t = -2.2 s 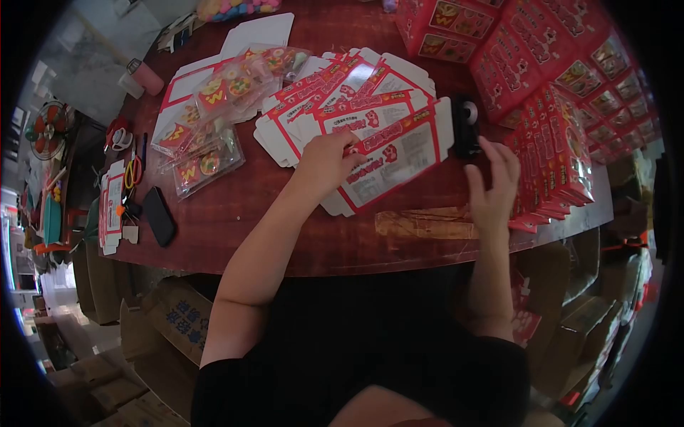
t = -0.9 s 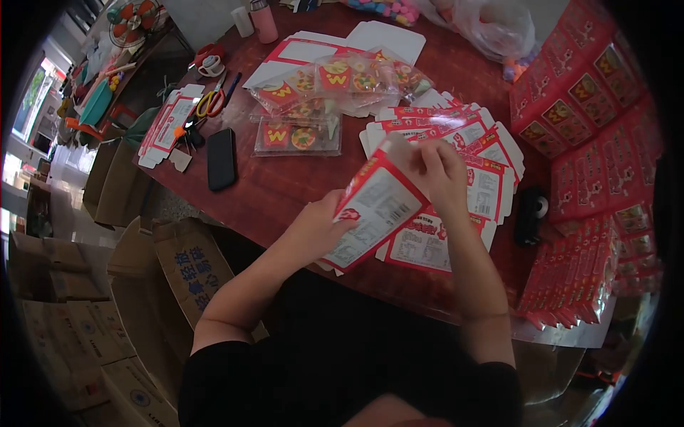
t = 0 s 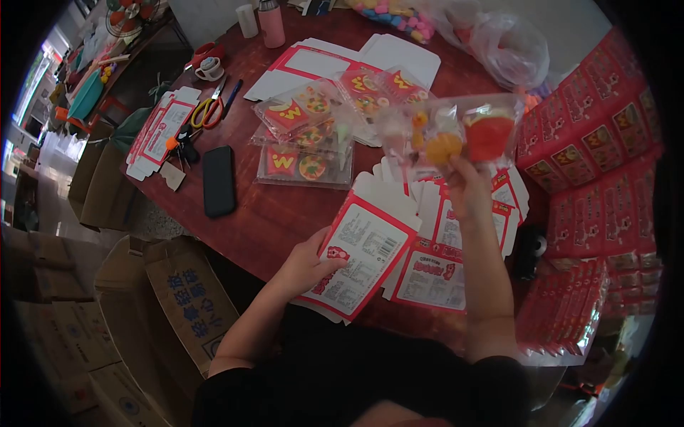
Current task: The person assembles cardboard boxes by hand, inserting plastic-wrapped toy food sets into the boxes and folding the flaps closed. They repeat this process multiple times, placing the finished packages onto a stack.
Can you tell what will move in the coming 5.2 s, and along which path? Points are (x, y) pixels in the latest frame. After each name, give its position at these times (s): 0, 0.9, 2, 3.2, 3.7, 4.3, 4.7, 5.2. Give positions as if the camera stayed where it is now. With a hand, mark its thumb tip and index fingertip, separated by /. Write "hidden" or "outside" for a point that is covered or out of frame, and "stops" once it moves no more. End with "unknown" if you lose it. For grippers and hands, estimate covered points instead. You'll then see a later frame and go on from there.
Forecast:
red and white cardboard box: (361, 251) (361, 250) (331, 235) stops
red and white cardboard box: (436, 278) (436, 278) (452, 281) (399, 238) (442, 276) (451, 294) (447, 301) (439, 301)
plastic-wrapped toy food set: (404, 88) (404, 88) (404, 88) (483, 125) (515, 225) (478, 237) hidden hidden
left hand: (344, 258)/(337, 231) (364, 258)/(356, 226) (443, 287)/(447, 253) (385, 250)/(378, 227) (426, 278)/(421, 259) (438, 292)/(434, 277) (458, 276)/(455, 241) (453, 265)/(451, 256)
right hand: (453, 159)/(460, 136) (486, 265)/(485, 248) (476, 267)/(481, 258) (506, 148)/(509, 134) (531, 254)/(544, 237) (511, 275)/(510, 256) (482, 277)/(494, 246) (484, 267)/(477, 256)

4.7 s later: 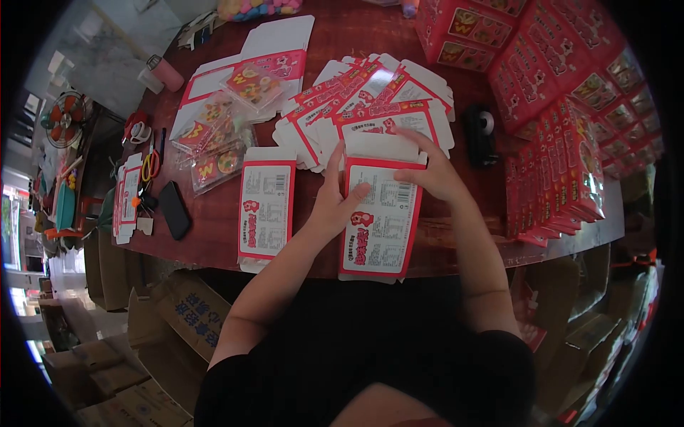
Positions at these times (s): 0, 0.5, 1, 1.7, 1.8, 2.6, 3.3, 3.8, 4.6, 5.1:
red and white cardboard box: (381, 217) (374, 220) (370, 223) (361, 219) (356, 203) (382, 217) (368, 241) (365, 240) (350, 227) (352, 228)
left hand: (365, 185)/(348, 154) (353, 176)/(351, 170) (353, 167)/(340, 154) (341, 175)/(344, 166) (313, 159)/(314, 151) (371, 211)/(360, 201) (347, 194)/(332, 187) (342, 183)/(343, 184) (314, 172)/(322, 175) (318, 171)/(324, 175)
right hand: (395, 174)/(396, 139) (395, 164)/(386, 158) (388, 168)/(393, 161) (435, 146)/(405, 147) (441, 148)/(426, 137) (395, 187)/(427, 155) (390, 195)/(392, 184) (387, 178)/(382, 177) (494, 151)/(493, 150) (495, 161)/(493, 160)

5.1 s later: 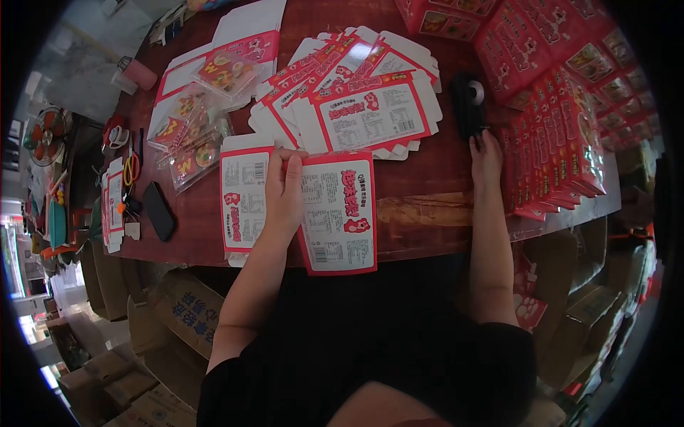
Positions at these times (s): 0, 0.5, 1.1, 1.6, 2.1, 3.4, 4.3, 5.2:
red and white cardboard box: (246, 201) (246, 201) (246, 201) (246, 201) (246, 201) (246, 201) (255, 192) (351, 209)
red and white cardboard box: (337, 213) (330, 226) (343, 219) (334, 149) (331, 142) (390, 141) (595, 129) (595, 129)
left hand: (294, 157)/(302, 160) (344, 153)/(343, 157) (343, 153)/(345, 154) (253, 139)/(263, 131) (251, 144)/(263, 133) (377, 228)/(386, 221) (235, 192)/(211, 165) (341, 163)/(332, 142)
right hand: (487, 132)/(485, 131) (393, 176)/(386, 126) (379, 145)/(360, 143) (483, 123)/(482, 126) (481, 135)/(479, 134) (443, 175)/(432, 123) (532, 170)/(566, 155) (385, 148)/(386, 140)

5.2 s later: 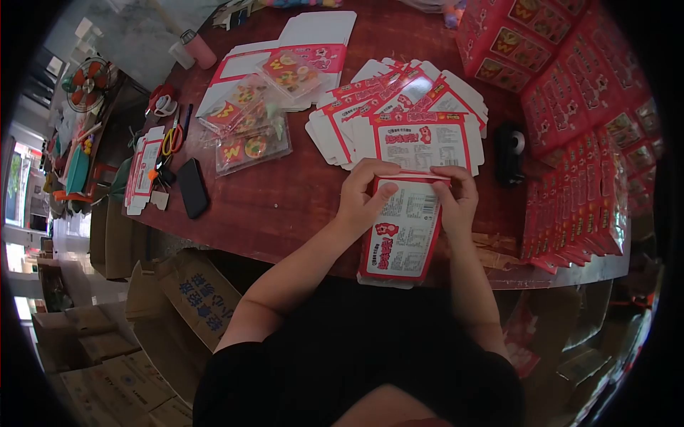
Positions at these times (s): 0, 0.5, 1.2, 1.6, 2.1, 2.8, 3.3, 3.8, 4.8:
red and white cardboard box: (402, 228) (410, 231) (431, 176) (403, 225) (396, 244) (399, 245) (374, 219) (371, 221) (384, 239)
left hand: (396, 186)/(392, 165) (403, 194)/(405, 176) (387, 199)/(349, 158) (396, 223)/(382, 189) (389, 203)/(376, 190) (379, 193)/(379, 195) (330, 164)/(337, 166) (335, 158)/(343, 164) (403, 182)/(398, 182)
right hand: (435, 181)/(437, 173) (445, 164)/(437, 163) (460, 204)/(461, 183) (424, 196)/(454, 167) (420, 200)/(425, 189) (425, 198)/(421, 192) (526, 172)/(527, 170) (529, 175)/(529, 173) (413, 200)/(409, 161)

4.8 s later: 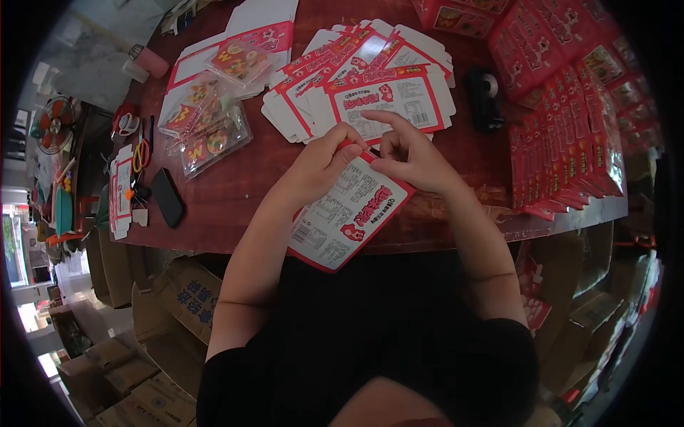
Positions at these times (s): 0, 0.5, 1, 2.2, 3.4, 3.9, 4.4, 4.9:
red and white cardboard box: (344, 211) (329, 185) (334, 139) (341, 133) (587, 104) (603, 120) stops
red and white cardboard box: (385, 105) (385, 105) (385, 105) (385, 105) (385, 105) (385, 105) (379, 114) (305, 226)
left hand: (361, 145)/(357, 147) (287, 126)/(296, 123) (260, 130)/(264, 123) (266, 134)/(268, 124) (389, 176)/(383, 143) (356, 156)/(355, 135) (359, 172)/(359, 135) (324, 175)/(340, 189)
right hand: (377, 163)/(366, 122) (495, 111)/(495, 102) (502, 114)/(499, 113) (414, 151)/(432, 103) (615, 179)/(627, 158) (627, 170)/(639, 167) (416, 89)/(417, 85) (357, 188)/(357, 175)

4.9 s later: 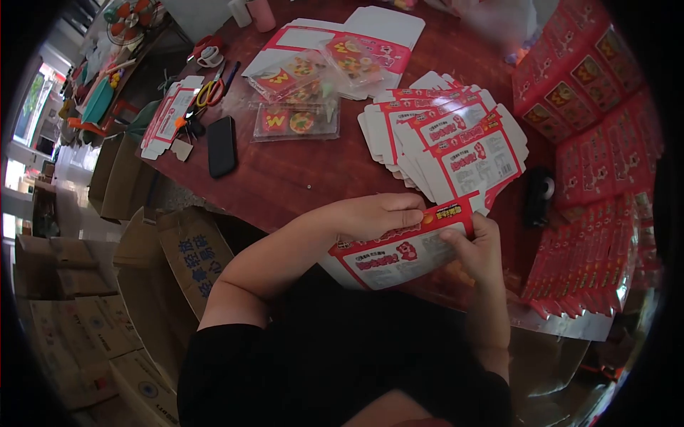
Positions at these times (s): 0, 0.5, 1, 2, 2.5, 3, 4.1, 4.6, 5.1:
red and white cardboard box: (404, 248) (343, 186) (315, 198) (367, 196) (372, 221) (359, 212) (296, 189) stops
red and white cardboard box: (478, 162) (478, 162) (478, 162) (478, 162) (478, 162) (478, 162) (402, 210) (354, 185) (353, 192)
plastic-wrapped toy food set: (353, 61) (353, 61) (353, 59) (493, 172) (452, 155) hidden hidden hidden hidden
left hand: (427, 211)/(424, 226) (333, 208)/(322, 177) (303, 200)/(304, 185) (357, 202)/(354, 166) (364, 212)/(363, 190) (346, 207)/(345, 183) (378, 183)/(393, 187) (336, 186)/(337, 178) (335, 182)/(337, 177)
right hand: (440, 232)/(443, 221) (364, 155)/(365, 156) (353, 86)/(354, 69) (473, 168)/(476, 152) (450, 174)/(460, 147) (423, 191)/(420, 175) (412, 194)/(415, 177) (291, 111)/(300, 82) (279, 103)/(279, 88)

